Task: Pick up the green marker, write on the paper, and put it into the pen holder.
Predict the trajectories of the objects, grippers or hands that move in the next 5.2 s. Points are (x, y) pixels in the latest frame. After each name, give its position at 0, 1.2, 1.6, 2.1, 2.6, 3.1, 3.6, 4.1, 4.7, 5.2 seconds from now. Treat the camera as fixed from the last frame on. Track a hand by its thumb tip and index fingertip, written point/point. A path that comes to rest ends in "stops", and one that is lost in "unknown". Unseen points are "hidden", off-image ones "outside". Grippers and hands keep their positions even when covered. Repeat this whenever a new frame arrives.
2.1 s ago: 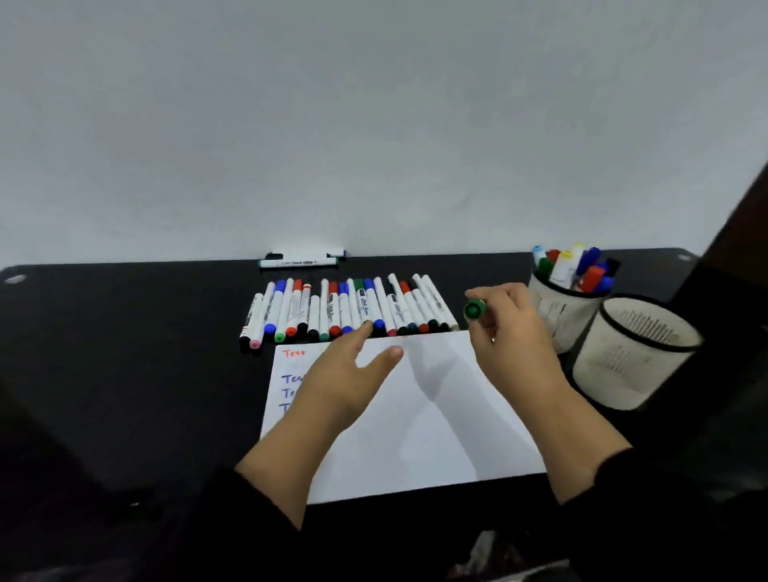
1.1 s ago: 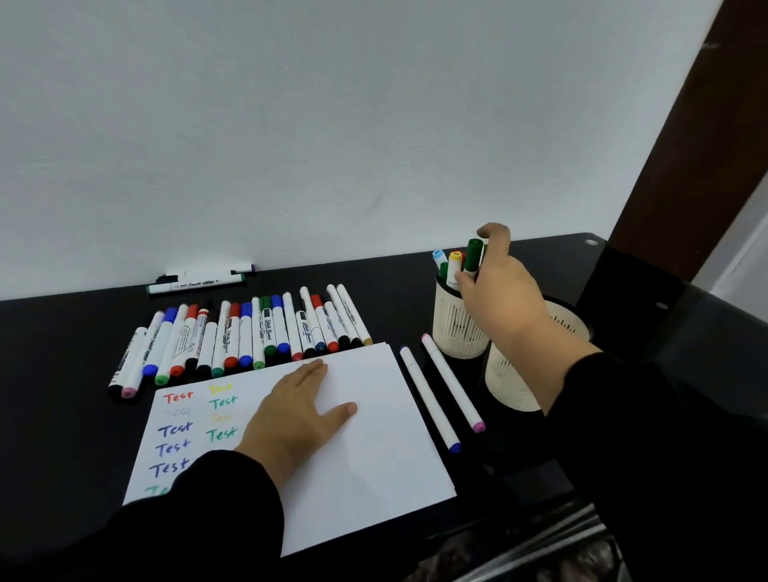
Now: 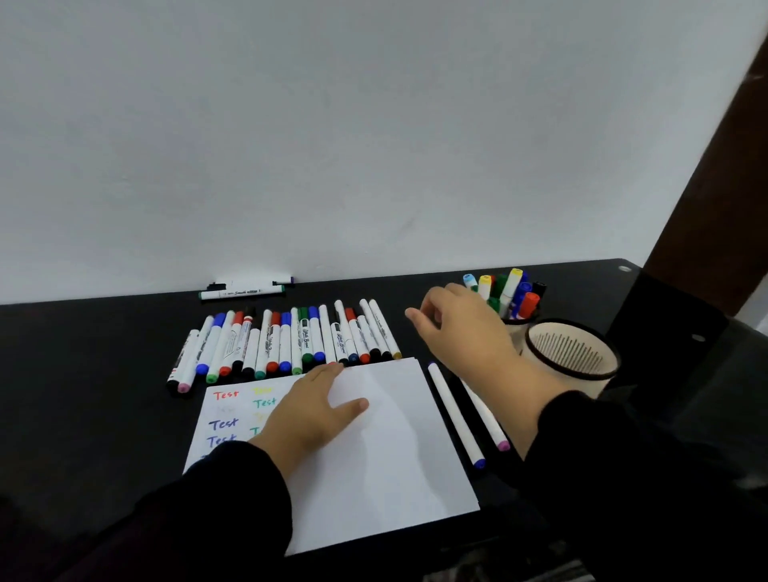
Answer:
white marker with green ends: (242, 292) (238, 294) (238, 291) (226, 333) (260, 415) (291, 442) (294, 433) (297, 417) (321, 391) (320, 386)
left hand: (365, 392)/(338, 355) (203, 360)/(184, 331) (203, 361)/(182, 331) (171, 356)/(170, 344) (190, 453)/(202, 478) (226, 483)/(235, 515) (243, 475)/(249, 503) (235, 465)/(241, 503) (191, 470)/(203, 502) (197, 434)/(193, 415)
right hand: (407, 303)/(424, 311) (262, 294)/(254, 284) (260, 291)/(254, 283) (243, 312)/(230, 312) (283, 397)/(264, 383) (273, 419)/(280, 458) (270, 421)/(271, 447) (268, 411)/(265, 432) (295, 384)/(295, 405) (276, 390)/(281, 405)

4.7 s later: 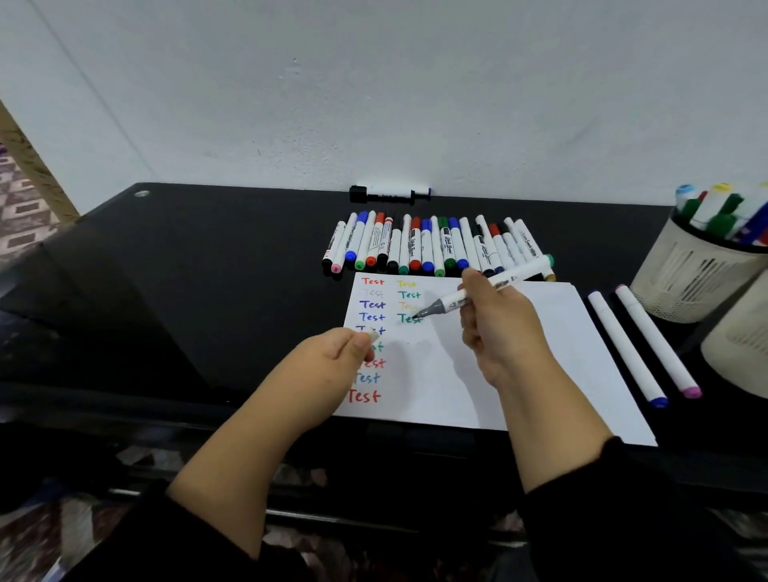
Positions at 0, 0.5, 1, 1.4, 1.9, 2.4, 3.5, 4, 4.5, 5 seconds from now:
white marker with green ends: (482, 289) (473, 285) (460, 292) (463, 292) (467, 292) (472, 290) (483, 283) (462, 304) (457, 304) (415, 287)
white marker cap with green end: hidden (353, 310) (349, 316) (354, 316) (353, 317) (353, 317) (380, 325) (391, 325) hidden hidden
left hand: (367, 326)/(372, 358) (367, 300)/(358, 287) (362, 302)/(361, 301) (365, 305)/(363, 302) (365, 305)/(363, 301) (366, 306)/(365, 306) (389, 322)/(396, 315) (397, 323)/(403, 304) (398, 319)/(398, 294) (368, 303)/(367, 284)
right hand: (463, 273)/(464, 292) (439, 278)/(442, 294) (428, 287)/(433, 303) (431, 286)/(440, 299) (435, 287)/(446, 299) (441, 289)/(450, 302) (447, 276)/(453, 289) (423, 291)/(452, 310) (420, 300)/(446, 308) (459, 281)/(473, 278)

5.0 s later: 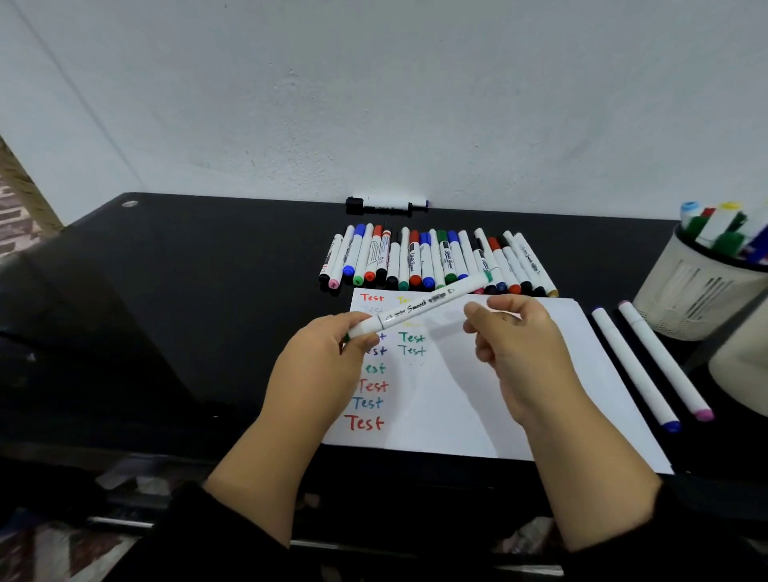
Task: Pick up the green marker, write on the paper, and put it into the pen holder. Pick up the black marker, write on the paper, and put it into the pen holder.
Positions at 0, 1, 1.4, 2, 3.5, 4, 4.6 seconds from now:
white marker with green ends: (420, 306) (757, 224) outside outside outside stops
left hand: (370, 323)/(369, 301) (557, 329)/(530, 281) (546, 343)/(520, 293) (545, 342)/(518, 295) (503, 296)/(489, 266) (356, 261)/(342, 228) (356, 262)/(344, 233)
right hand: (465, 299)/(479, 296) (731, 226)/(723, 223) (764, 224)/outside (762, 220)/outside (586, 203)/(590, 214) (409, 202)/(409, 195) (399, 210)/(399, 201)

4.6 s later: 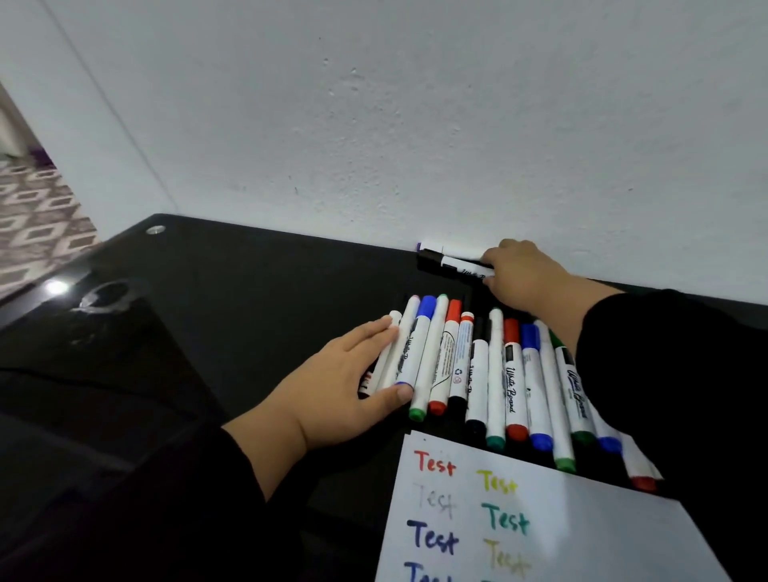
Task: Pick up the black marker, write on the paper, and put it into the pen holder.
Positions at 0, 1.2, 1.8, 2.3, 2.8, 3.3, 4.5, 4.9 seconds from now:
white marker with black cap: (464, 266) outside outside outside outside outside outside outside
left hand: (417, 388)/(402, 315) outside outside outside outside outside outside outside/(403, 561)
right hand: (485, 273)/(486, 256) outside outside outside outside outside outside outside

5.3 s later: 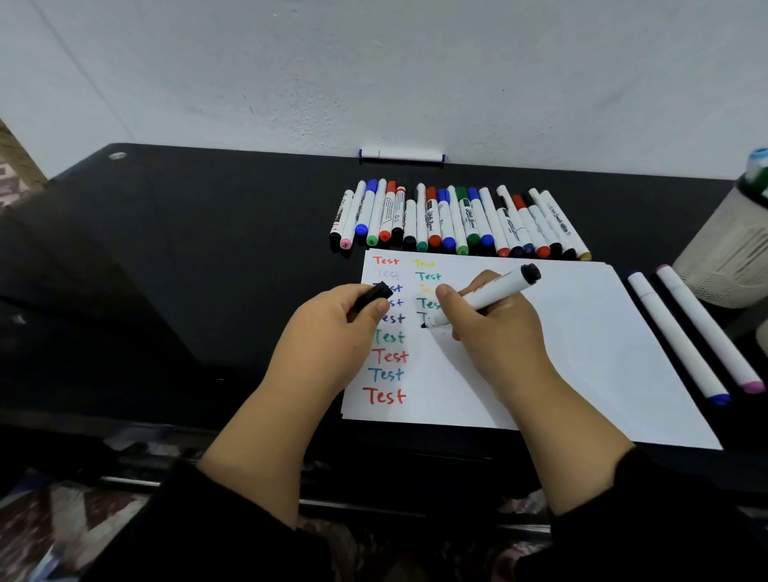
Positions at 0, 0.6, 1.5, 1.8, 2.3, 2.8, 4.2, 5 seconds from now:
white marker with black cap: (481, 298) (486, 299) (493, 299) (504, 297) (522, 283) (486, 286) (462, 283) (694, 222)
black marker cap: (372, 296) (372, 295) (376, 296) (375, 297) (389, 305) (416, 309) hidden hidden
left hand: (381, 289)/(379, 276) (381, 288)/(379, 276) (384, 291)/(381, 276) (385, 291)/(381, 276) (398, 303)/(405, 284) (430, 317)/(444, 300) (416, 298)/(422, 279) (558, 303)/(527, 243)
right hand: (441, 282)/(456, 309) (449, 288)/(468, 315) (464, 289)/(488, 317) (476, 286)/(497, 310) (482, 268)/(503, 293) (451, 262)/(470, 289) (498, 250)/(514, 250) (680, 228)/(679, 197)

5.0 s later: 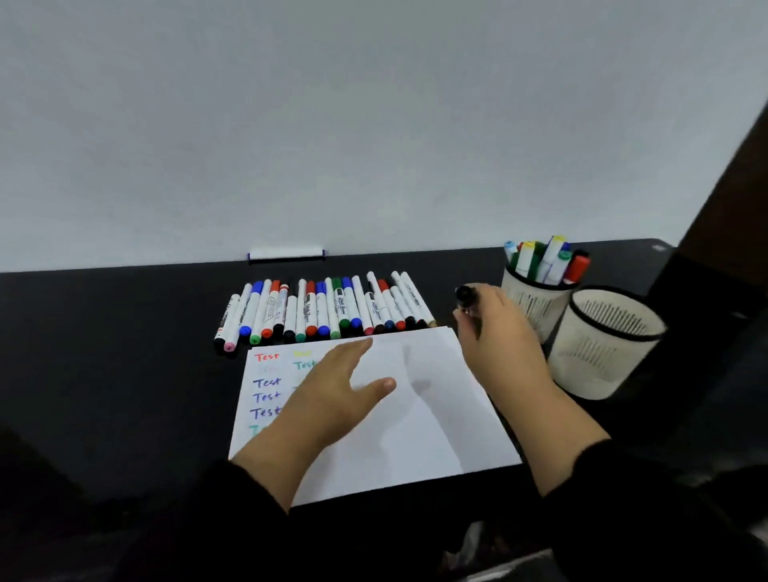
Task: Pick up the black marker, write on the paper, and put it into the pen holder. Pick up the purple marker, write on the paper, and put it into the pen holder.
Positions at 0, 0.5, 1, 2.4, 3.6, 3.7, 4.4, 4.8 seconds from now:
white marker with black cap: (468, 300) (564, 255) (560, 242) hidden hidden hidden hidden (526, 266)
white marker with purple ends: (286, 253) (286, 253) (286, 253) (286, 253) (283, 251) (284, 253) (298, 264) (313, 316)
left hand: (394, 373)/(373, 327) (431, 376)/(414, 332) (433, 374)/(415, 331) (429, 357)/(414, 330) (279, 316)/(268, 282) (279, 316)/(268, 282) (269, 287)/(253, 268) (282, 331)/(286, 321)
right hand: (460, 306)/(458, 284) (555, 263)/(549, 257) (546, 254)/(564, 214) (497, 256)/(499, 257) (303, 257)/(298, 245) (305, 257)/(302, 247) (323, 258)/(314, 251) (351, 306)/(342, 296)

